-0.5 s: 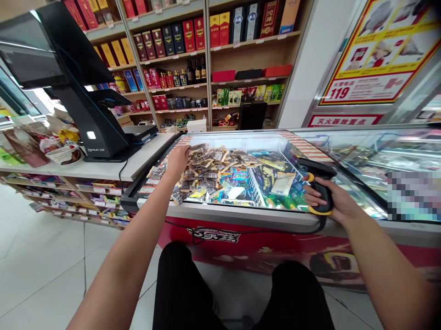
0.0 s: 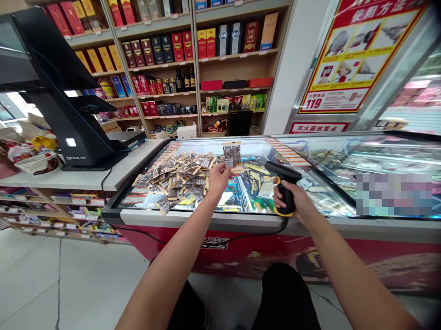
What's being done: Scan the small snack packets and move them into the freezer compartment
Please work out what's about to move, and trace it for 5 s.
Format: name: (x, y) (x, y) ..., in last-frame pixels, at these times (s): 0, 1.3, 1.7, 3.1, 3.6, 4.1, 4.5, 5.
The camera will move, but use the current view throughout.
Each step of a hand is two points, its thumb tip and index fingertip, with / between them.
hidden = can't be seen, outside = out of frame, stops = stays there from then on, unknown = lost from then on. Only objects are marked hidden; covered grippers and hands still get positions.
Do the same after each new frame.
black and yellow barcode scanner: (285, 185) (350, 189) (377, 194) hidden (432, 204) (340, 189) (327, 193) (300, 189)
small brown and gold snack packet: (232, 155) (289, 179) (332, 190) (325, 189) stops
small brown and gold snack packet: hidden hidden hidden hidden (233, 166) (233, 160) (244, 168) (252, 167)
left hand: (232, 165)/(234, 168) (285, 186)/(284, 181) (327, 200)/(318, 193) (232, 177)/(239, 169) (232, 175)/(238, 164) (228, 160)/(230, 163) (235, 170)/(244, 167) (243, 174)/(251, 172)
right hand: (279, 181)/(276, 184) (354, 183)/(338, 186) (377, 188)/(359, 191) unknown

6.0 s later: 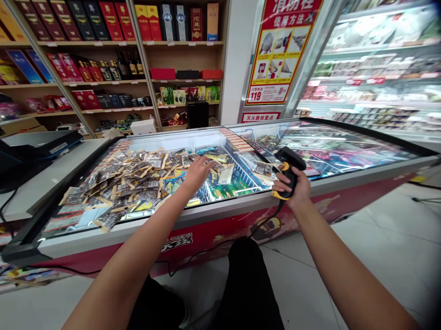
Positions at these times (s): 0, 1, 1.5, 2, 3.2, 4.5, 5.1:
black and yellow barcode scanner: (289, 171) (277, 164) (255, 167) (249, 170) (251, 171) (267, 166) (247, 172)
small brown and gold snack packet: (214, 165) (247, 169) hidden hidden hidden hidden hidden
small brown and gold snack packet: hidden (185, 158) (195, 157) (179, 158) (186, 158) (249, 166) hidden
left hand: (207, 168)/(216, 163) (190, 164)/(188, 157) (191, 155)/(190, 149) (172, 147)/(191, 155) (181, 149)/(196, 157) (201, 160)/(196, 145) (201, 166)/(200, 158)
right hand: (289, 167)/(285, 169) (276, 162)/(274, 163) (253, 165)/(249, 165) (246, 167)/(244, 171) (251, 167)/(246, 172) (273, 165)/(267, 161) (244, 166)/(242, 173)

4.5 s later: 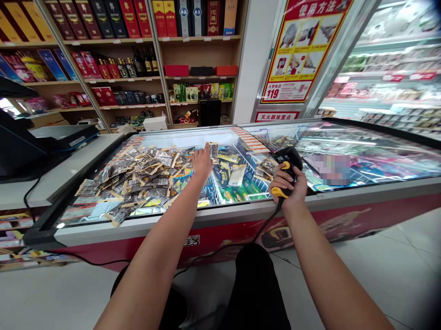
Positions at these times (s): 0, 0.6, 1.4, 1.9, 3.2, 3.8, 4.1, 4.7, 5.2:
black and yellow barcode scanner: (287, 170) (263, 175) (266, 174) (283, 170) (279, 170) (264, 176) (264, 175) (273, 171) (276, 170)
small brown and gold snack packet: (213, 151) (213, 160) (213, 160) (215, 159) (250, 167) hidden hidden hidden hidden
small brown and gold snack packet: hidden hidden hidden hidden (197, 154) (214, 158) (217, 160) (225, 165) (240, 171)
left hand: (212, 160)/(207, 144) (212, 166)/(211, 158) (214, 167)/(211, 160) (218, 164)/(214, 156) (202, 164)/(201, 157) (212, 166)/(214, 158) (213, 167)/(217, 158) (221, 168)/(223, 163) (242, 179)/(238, 169)
right hand: (294, 169)/(286, 165) (261, 169)/(257, 176) (264, 166)/(259, 172) (288, 167)/(280, 165) (284, 168)/(278, 165) (261, 168)/(255, 175) (261, 168)/(256, 174) (273, 166)/(266, 169) (278, 167)/(272, 167)

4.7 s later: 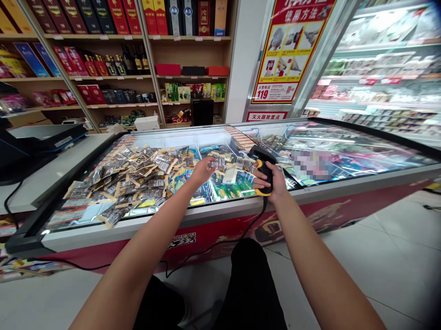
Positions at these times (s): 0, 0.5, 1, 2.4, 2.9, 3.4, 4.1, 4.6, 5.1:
black and yellow barcode scanner: (264, 168) (266, 166) (266, 168) (253, 173) (257, 171) (268, 166) (267, 168) stops
small brown and gold snack packet: (218, 163) (234, 169) hidden hidden hidden hidden hidden hidden hidden
small brown and gold snack packet: hidden hidden (214, 158) (207, 157) (209, 159) (233, 159) hidden hidden hidden
small brown and gold snack packet: hidden hidden hidden hidden hidden hidden hidden (173, 152) (209, 157)
left hand: (215, 167)/(216, 161) (235, 176)/(231, 167) (219, 165)/(217, 159) (207, 163)/(205, 153) (210, 165)/(208, 154) (229, 164)/(230, 157) (182, 158)/(171, 148) (175, 165)/(177, 151) (210, 160)/(208, 144)
right hand: (263, 163)/(257, 166) (268, 164)/(263, 164) (268, 164)/(264, 163) (251, 165)/(248, 171) (254, 164)/(250, 170) (271, 165)/(266, 163) (271, 165)/(264, 163) (270, 165)/(264, 163) (265, 164)/(260, 165)

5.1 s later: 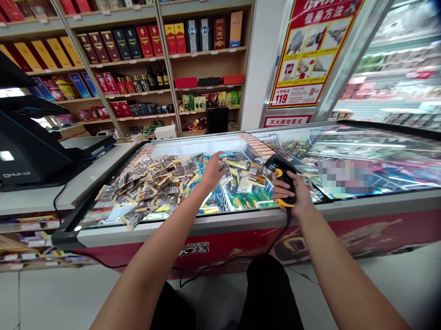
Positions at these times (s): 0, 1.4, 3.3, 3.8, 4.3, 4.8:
black and yellow barcode scanner: (283, 178) (275, 183) (282, 180) (255, 180) (252, 187) (250, 186)
left hand: (225, 168)/(223, 152) (224, 174)/(218, 162) unknown
right hand: (284, 173)/(279, 174) (278, 174)/(266, 184) (285, 172)/(274, 176) (257, 170)/(249, 178) (251, 176)/(248, 187) (250, 177)/(245, 185)

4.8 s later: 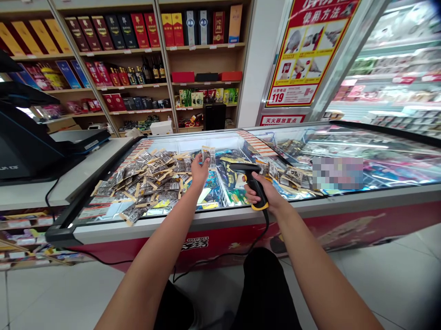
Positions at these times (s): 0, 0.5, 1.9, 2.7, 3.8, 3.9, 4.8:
black and yellow barcode scanner: (252, 182) (262, 178) (277, 174) (250, 184) (270, 177) (271, 176) (268, 178)
small brown and gold snack packet: hidden hidden (187, 157) (208, 162) (227, 157) (238, 155) hidden
left hand: (208, 158)/(204, 154) (209, 159)/(205, 155) (196, 168)/(189, 149) (210, 162)/(204, 156) (228, 155)/(223, 152) (238, 155)/(233, 150) (188, 174)/(181, 165)
right hand: (251, 173)/(246, 182) (265, 170)/(256, 176) (287, 171)/(278, 167) (250, 174)/(249, 187) (274, 170)/(267, 172) (276, 170)/(268, 171) (272, 169)/(263, 172)

